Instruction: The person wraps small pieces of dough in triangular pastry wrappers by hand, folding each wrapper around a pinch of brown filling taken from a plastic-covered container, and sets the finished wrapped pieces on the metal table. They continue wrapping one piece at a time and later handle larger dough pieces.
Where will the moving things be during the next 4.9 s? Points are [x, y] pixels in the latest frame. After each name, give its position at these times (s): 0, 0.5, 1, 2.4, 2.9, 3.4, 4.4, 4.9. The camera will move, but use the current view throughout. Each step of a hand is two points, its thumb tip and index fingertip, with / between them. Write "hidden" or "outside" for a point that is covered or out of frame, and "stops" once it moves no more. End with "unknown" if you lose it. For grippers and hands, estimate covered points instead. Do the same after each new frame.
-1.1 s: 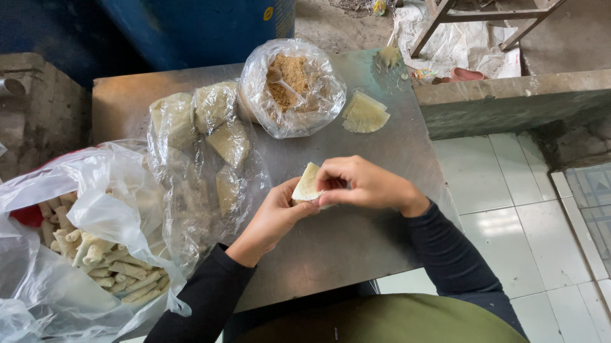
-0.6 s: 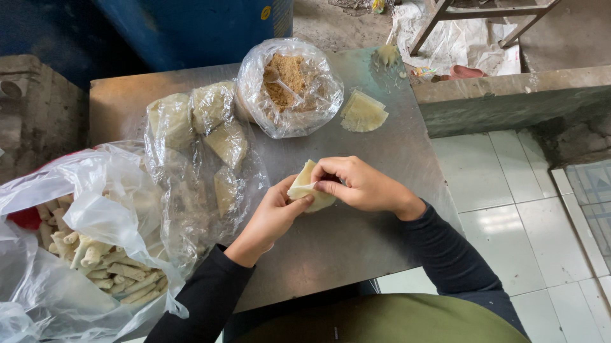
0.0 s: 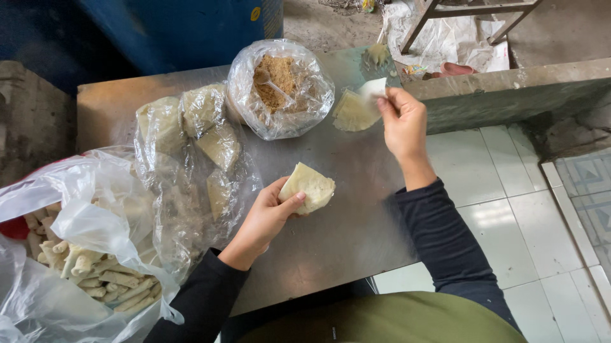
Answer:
thin triangular pastry wrapper: [373, 91] [355, 111] [354, 110] [353, 112] [357, 116] stops
thin triangular pastry wrapper: hidden hidden hidden hidden hidden hidden [293, 184] [385, 100]
left hand: [303, 192]/[310, 183] [304, 193]/[311, 183] [305, 194]/[310, 184] [304, 193]/[312, 186] [313, 207]/[315, 185] [314, 204]/[314, 185] [298, 186]/[307, 183] [299, 186]/[309, 189]
right hand: [379, 99]/[374, 92] [372, 125]/[356, 120] [372, 122]/[357, 117] [354, 134]/[349, 124] [322, 203]/[317, 195] [324, 195]/[316, 191] [309, 195]/[304, 181] [395, 98]/[394, 93]

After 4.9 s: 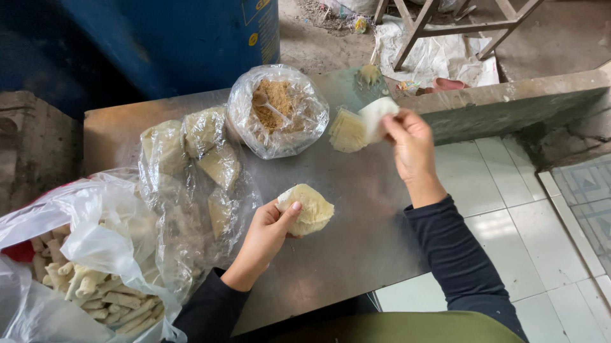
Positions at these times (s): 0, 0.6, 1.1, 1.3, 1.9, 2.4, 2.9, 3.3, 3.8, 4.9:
thin triangular pastry wrapper: [378, 117] [351, 132] [351, 133] [351, 132] [354, 135] hidden hidden hidden hidden hidden
thin triangular pastry wrapper: hidden hidden hidden hidden [299, 201] [347, 146] [350, 134] [350, 137] [356, 140] [356, 140]
left hand: [298, 202]/[308, 205] [296, 204]/[306, 207] [296, 205]/[305, 208] [296, 205]/[305, 209] [305, 222]/[309, 211] [294, 204]/[308, 200] [295, 204]/[308, 198] [293, 203]/[308, 200] [283, 196]/[313, 198] [309, 214]/[315, 200]
right hand: [388, 115]/[386, 111] [365, 145]/[358, 141] [358, 150]/[356, 148] [356, 150]/[354, 148] [311, 222]/[301, 194] [353, 143]/[349, 140] [364, 150]/[355, 146] [359, 156]/[354, 150] [317, 227]/[310, 212] [326, 191]/[323, 190]

